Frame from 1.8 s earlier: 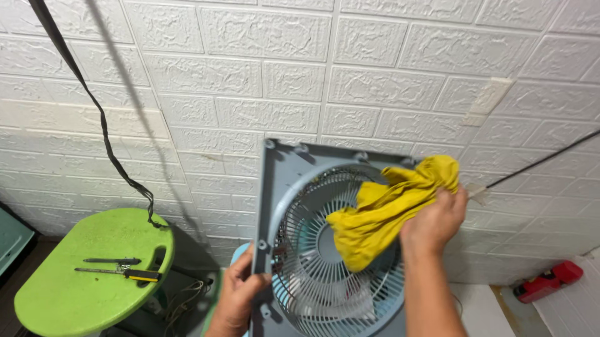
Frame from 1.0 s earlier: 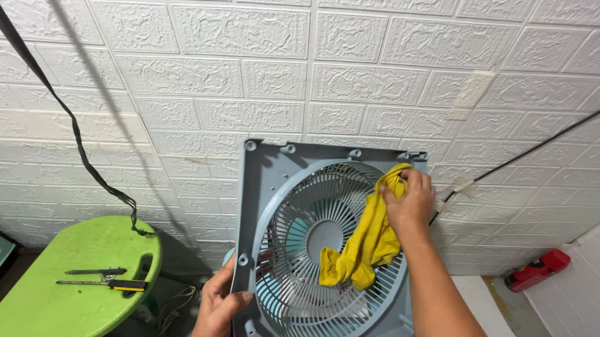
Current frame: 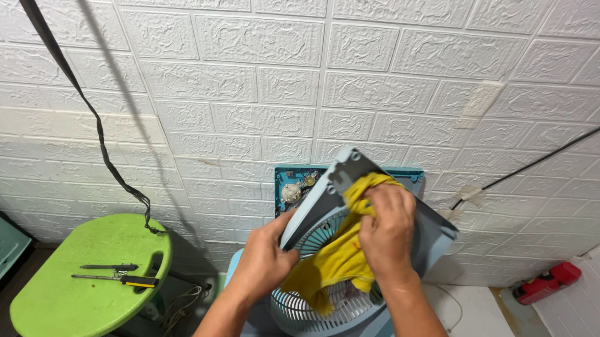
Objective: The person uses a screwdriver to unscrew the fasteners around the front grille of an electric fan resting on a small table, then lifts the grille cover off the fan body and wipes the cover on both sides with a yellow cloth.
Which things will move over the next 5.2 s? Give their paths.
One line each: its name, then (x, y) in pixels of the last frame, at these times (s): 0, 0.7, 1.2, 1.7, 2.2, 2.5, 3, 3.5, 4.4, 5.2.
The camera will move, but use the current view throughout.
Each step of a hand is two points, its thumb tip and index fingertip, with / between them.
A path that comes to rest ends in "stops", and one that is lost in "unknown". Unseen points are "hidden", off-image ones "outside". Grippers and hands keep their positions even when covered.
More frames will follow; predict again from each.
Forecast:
gray fan grille cover: (339, 248) (374, 252) (361, 249) (341, 252) (343, 250) (340, 249) (369, 250) (339, 251) (328, 244) (353, 230)
yellow cloth: (339, 251) (332, 259) (338, 260) (357, 253) (374, 244) (380, 252) (365, 221) (363, 242) (381, 245) (387, 228)
left hand: (294, 250)/(300, 208) (302, 260)/(307, 229) (299, 258)/(303, 224) (281, 261)/(281, 226) (278, 268)/(279, 238) (275, 266)/(275, 237) (301, 271)/(297, 239) (279, 277)/(274, 245) (261, 283)/(255, 252) (286, 267)/(282, 240)
right hand: (374, 213)/(369, 191) (337, 205)/(330, 179) (349, 210)/(336, 198) (397, 218)/(393, 196) (398, 207)/(392, 185) (406, 210)/(400, 188) (353, 204)/(348, 182) (399, 206)/(399, 182) (416, 189)/(424, 180) (349, 198)/(355, 187)

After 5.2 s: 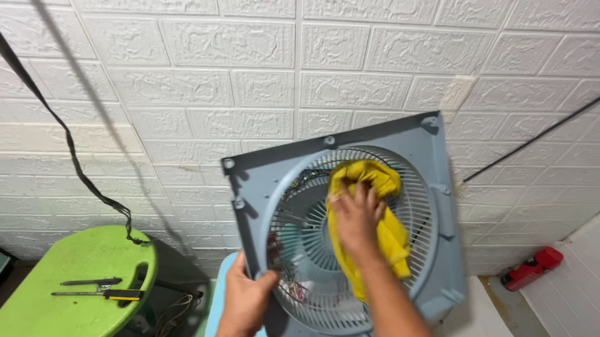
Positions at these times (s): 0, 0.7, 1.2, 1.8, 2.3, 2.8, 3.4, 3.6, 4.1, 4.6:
gray fan grille cover: (339, 229) (346, 226) (325, 217) (335, 219) (336, 219) (334, 200) (326, 209) (328, 208) (312, 195) (313, 177)
yellow cloth: (373, 225) (369, 215) (332, 261) (363, 236) (361, 223) (332, 259) (356, 234) (384, 217) (315, 264) (353, 259)
left hand: (274, 271)/(269, 243) (278, 274)/(276, 242) (256, 264)/(252, 233) (272, 262)/(267, 233) (276, 266)/(273, 238) (275, 254)/(266, 224) (259, 259)/(253, 232) (257, 252)/(253, 224) (247, 245)/(239, 221) (250, 241)/(237, 213)
right hand: (335, 197)/(340, 186) (319, 193)/(320, 183) (330, 292)/(339, 290) (380, 218)/(364, 203) (349, 180)/(358, 173) (339, 240)/(339, 241) (368, 239)/(369, 240) (402, 197)/(397, 196) (307, 289)/(308, 279) (340, 292)/(357, 252)

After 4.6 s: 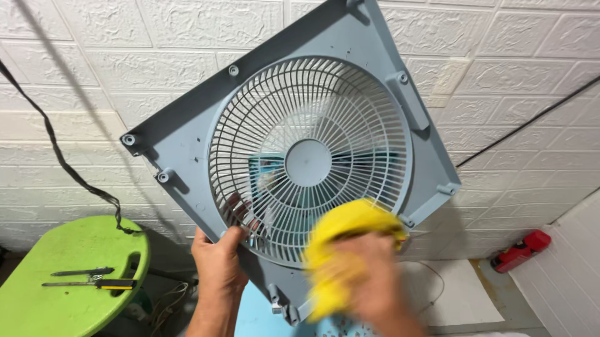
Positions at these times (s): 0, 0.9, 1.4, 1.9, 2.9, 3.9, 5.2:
gray fan grille cover: (306, 164) (279, 172) (292, 190) (299, 201) (326, 240) (346, 225) (341, 220)
yellow cloth: (345, 245) (408, 217) (397, 218) (406, 212) (420, 204) (310, 243) (326, 242)
left hand: (242, 230)/(229, 202) (211, 235)/(201, 205) (222, 259)/(215, 224) (221, 268)/(215, 229) (246, 285)/(239, 219) (292, 250)/(289, 225) (265, 252)/(269, 237)
right hand: (333, 278)/(349, 238) (456, 202)/(450, 187) (423, 197)/(408, 179) (420, 176)/(425, 148) (408, 178)/(402, 157) (323, 208)/(310, 186) (385, 304)/(361, 252)

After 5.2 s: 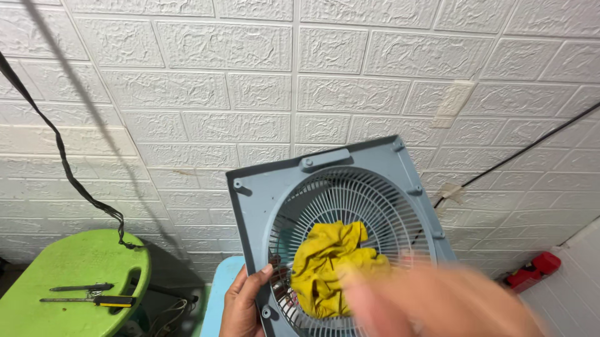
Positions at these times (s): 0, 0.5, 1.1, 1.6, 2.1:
gray fan grille cover: (345, 239) (350, 234) (377, 237) (336, 227) (359, 229)
yellow cloth: (333, 265) (345, 258) (298, 196) (354, 263) (327, 263)
left hand: (267, 271)/(271, 255) (264, 267)/(271, 253) (264, 252)/(286, 253) (220, 258)/(251, 246) (246, 247)/(267, 249)
right hand: (394, 333)/(369, 277) (328, 288)/(323, 257) (287, 222)/(288, 180) (390, 232)/(395, 220) (275, 268)/(289, 234)

